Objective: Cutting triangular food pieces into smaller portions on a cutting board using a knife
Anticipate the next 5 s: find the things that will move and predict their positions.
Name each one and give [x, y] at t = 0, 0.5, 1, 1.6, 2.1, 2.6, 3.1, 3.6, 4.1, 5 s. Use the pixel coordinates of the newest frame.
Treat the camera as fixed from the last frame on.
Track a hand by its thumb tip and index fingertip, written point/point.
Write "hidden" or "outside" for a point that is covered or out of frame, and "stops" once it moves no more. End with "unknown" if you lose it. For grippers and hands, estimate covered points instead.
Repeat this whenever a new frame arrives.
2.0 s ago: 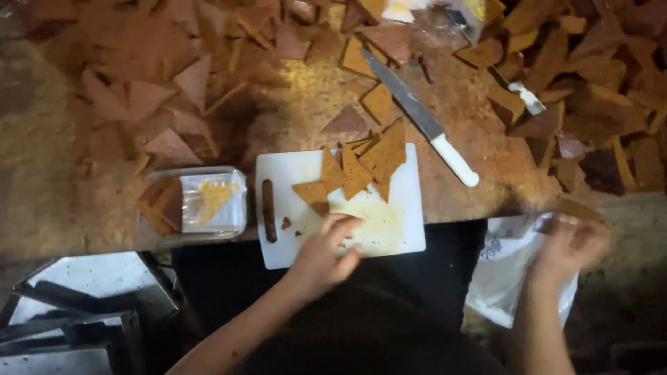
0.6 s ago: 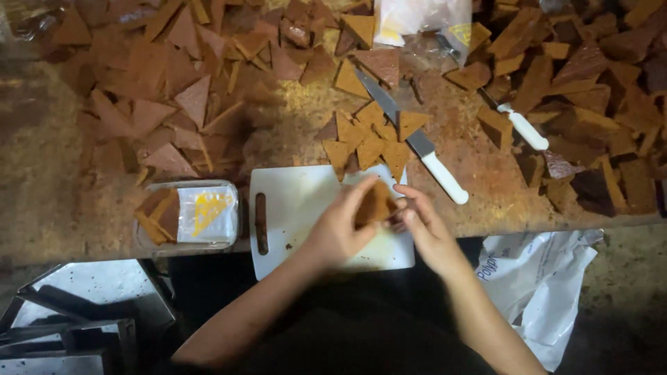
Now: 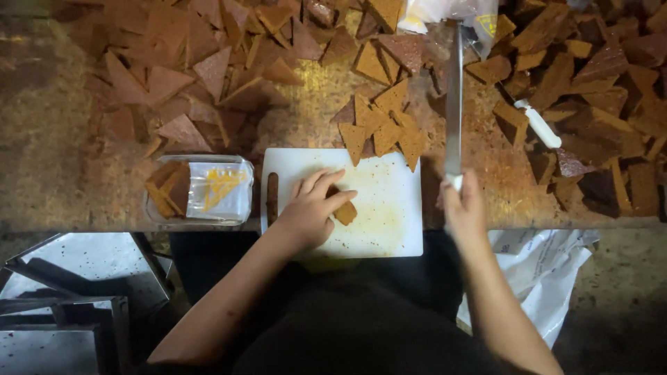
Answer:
large white-handled knife: [453, 130] [354, 177] [368, 226] [437, 174] [604, 63] [413, 147] [381, 199] [355, 215] [353, 214] [360, 222]
brown cake wedge 1: [342, 208] [347, 205] [347, 207] [346, 203] [358, 187] hidden hidden hidden hidden hidden
brown cake wedge 2: hidden hidden hidden hidden hidden [377, 177] [333, 208] [332, 206] [332, 207] [339, 208]
left hand: [331, 218]/[351, 200] [352, 214]/[337, 197] [350, 214]/[337, 199] [331, 208]/[337, 205] [353, 192]/[346, 177] [381, 197]/[375, 150] [335, 217]/[322, 196] [338, 215]/[323, 198] [336, 215]/[325, 199] [339, 214]/[321, 204]
right hand: [445, 184]/[446, 175] [373, 233]/[370, 194] [390, 279]/[384, 244] [444, 224]/[443, 218] [548, 94]/[573, 94] [399, 193]/[400, 194] [396, 240]/[395, 228] [372, 251]/[377, 242] [375, 257]/[385, 251] [381, 257]/[380, 241]

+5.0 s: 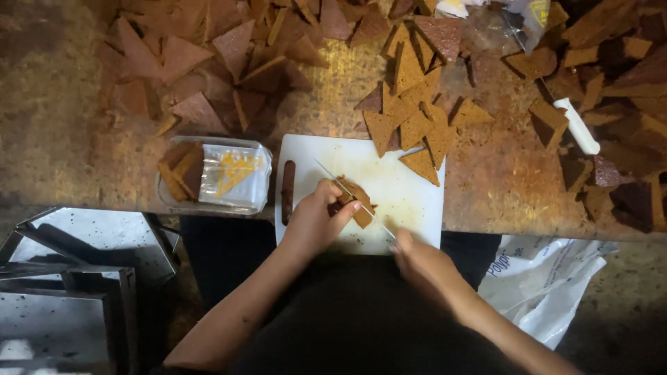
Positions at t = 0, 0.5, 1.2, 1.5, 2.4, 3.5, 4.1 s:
large white-handled knife: [375, 217] [474, 230] [523, 199] [529, 199] [552, 209] [553, 214] [403, 187]
brown cake wedge 2: [355, 202] [388, 75] hidden hidden hidden hidden hidden
bunch of thin cake slices: [411, 118] [411, 118] [411, 118] [450, 130] [541, 174] stops
left hand: [355, 209]/[337, 196] [391, 76]/[392, 60] [429, 79]/[404, 79] [435, 103]/[430, 82] [545, 143]/[545, 113] [394, 209]/[399, 175] [399, 207]/[391, 191]
right hand: [394, 255]/[395, 238] [471, 264]/[479, 273] [509, 230]/[509, 235] [510, 228]/[507, 234] [518, 232]/[515, 233] [512, 235]/[518, 237] [408, 239]/[411, 203]

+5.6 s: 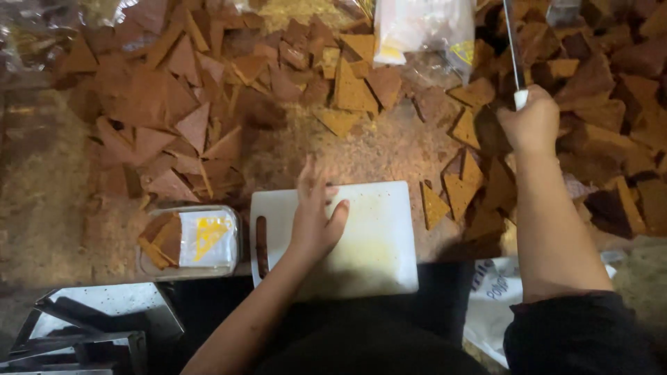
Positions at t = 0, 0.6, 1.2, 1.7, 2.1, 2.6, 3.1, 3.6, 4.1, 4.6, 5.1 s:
large white-handled knife: [516, 63] [510, 59] [435, 132] [366, 219] [347, 229] [373, 264] [411, 244] [352, 188] stops
second white-handled knife: [487, 111] [487, 111] [487, 111] [487, 111] [487, 111] [487, 111] [487, 111] [483, 108] [573, 180] [423, 177] outside
brown cake wedge 4: hidden hidden [407, 214] [332, 248] [333, 243] [332, 242] [321, 241] [309, 207] [292, 156] stops
left hand: [345, 200]/[331, 161] [349, 218]/[345, 187] [371, 238]/[368, 198] [344, 254]/[340, 227] [352, 252]/[340, 236] [349, 252]/[340, 239] [329, 248]/[336, 232] [340, 216]/[319, 157] [328, 241]/[325, 210] [391, 274]/[387, 245] [75, 194]/[84, 196]
right hand: [507, 108]/[522, 99] [493, 109]/[521, 98] [430, 207]/[419, 171] [377, 257]/[378, 222] [366, 275]/[355, 241] [397, 319]/[387, 284] [421, 300]/[419, 262] [507, 159]/[513, 142] [584, 241]/[588, 228] [439, 247]/[437, 233] [433, 258]/[407, 246]

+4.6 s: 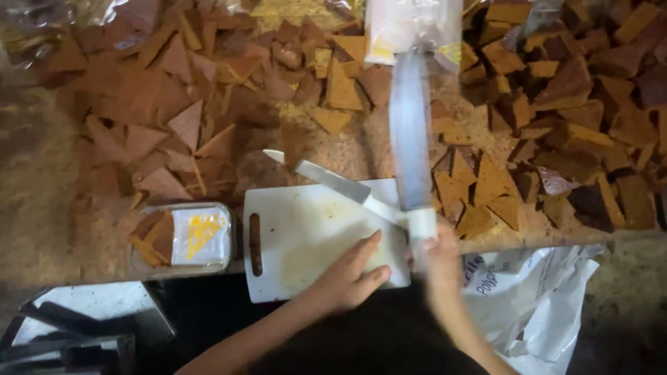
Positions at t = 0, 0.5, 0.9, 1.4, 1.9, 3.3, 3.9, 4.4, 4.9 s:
large white-handled knife: [347, 187] [347, 187] [347, 187] [347, 187] [347, 187] [445, 174] [357, 213] [362, 239] [358, 237]
second white-handled knife: [415, 177] outside hidden hidden hidden hidden hidden hidden hidden
brown cake wedge 5: hidden hidden hidden hidden hidden [335, 208] [346, 224] stops
left hand: [385, 270]/[381, 242] [68, 193]/[77, 195] [28, 116]/[8, 122] [173, 154]/[64, 110] [287, 230]/[261, 181] [328, 193]/[346, 202] [347, 233]/[331, 215] [345, 233]/[335, 217] [329, 235]/[336, 217]
right hand: [431, 245]/[429, 231] [426, 254]/[401, 243] [406, 270]/[388, 260] [451, 178]/[458, 162] [493, 95]/[514, 86] [423, 236]/[423, 227] [377, 262]/[368, 227] [381, 284]/[371, 250] [379, 285]/[370, 249]

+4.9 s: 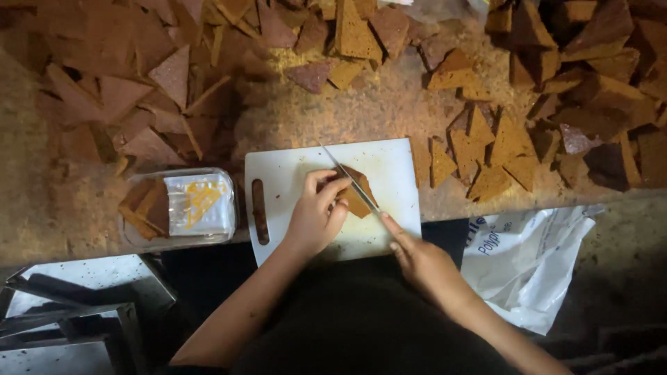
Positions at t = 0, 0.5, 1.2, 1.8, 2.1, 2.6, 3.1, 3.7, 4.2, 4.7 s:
large white-handled knife: [370, 203] [472, 193] outside [391, 171] [365, 175] [390, 237] [455, 186] [641, 65] [456, 138] [438, 158]
brown cake wedge 5: [354, 192] [355, 158] [357, 104] stops
brown cake wedge 6: hidden hidden hidden [355, 190] [357, 185] [360, 190] [342, 152] [427, 44] stops
brown cake wedge 7: hidden hidden hidden hidden hidden hidden hidden hidden [436, 192] [392, 190]
left hand: [342, 202]/[348, 182] [319, 121]/[283, 81] [335, 173]/[329, 145] [363, 211]/[352, 181] [366, 208]/[352, 186] [363, 211]/[353, 188] [344, 164]/[335, 130] [361, 165]/[363, 143] [435, 247]/[449, 175] [387, 217]/[373, 182]
right hand: [393, 251]/[383, 215] [470, 234]/[482, 197] [532, 41]/[550, 41] [404, 206]/[397, 229] [379, 201]/[381, 228] [411, 267]/[405, 283] [461, 221]/[468, 242] [593, 125]/[637, 116] [456, 190]/[458, 205] [429, 202]/[416, 186]

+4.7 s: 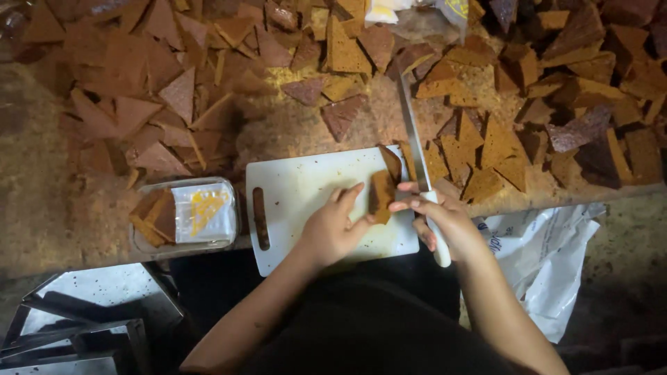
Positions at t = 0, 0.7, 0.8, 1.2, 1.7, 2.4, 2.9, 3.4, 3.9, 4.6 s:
large white-handled knife: [419, 161] [366, 186] [355, 199] [348, 189] [361, 208] [474, 78] [452, 82] [405, 168] [349, 193] [366, 212]
brown cake wedge 7: [382, 196] [348, 206] [344, 201] [348, 205] [348, 200] [339, 95] stops
brown cake wedge 8: hidden hidden hidden hidden hidden hidden [425, 120] [333, 197] [336, 192] [337, 193]
left hand: [374, 218]/[361, 187] [357, 222]/[338, 187] [352, 211]/[335, 196] [351, 210]/[339, 194] [342, 213]/[339, 192] [359, 184]/[334, 134] [369, 201]/[364, 166] [324, 209]/[322, 192] [338, 201]/[322, 192] [335, 198]/[322, 196]
right hand: [413, 203]/[401, 189] [388, 234]/[378, 200] [376, 232]/[358, 201] [380, 238]/[362, 207] [387, 251]/[368, 218] [459, 125]/[472, 111] [437, 126]/[446, 137] [402, 192]/[399, 196] [371, 231]/[355, 196] [406, 253]/[378, 222]

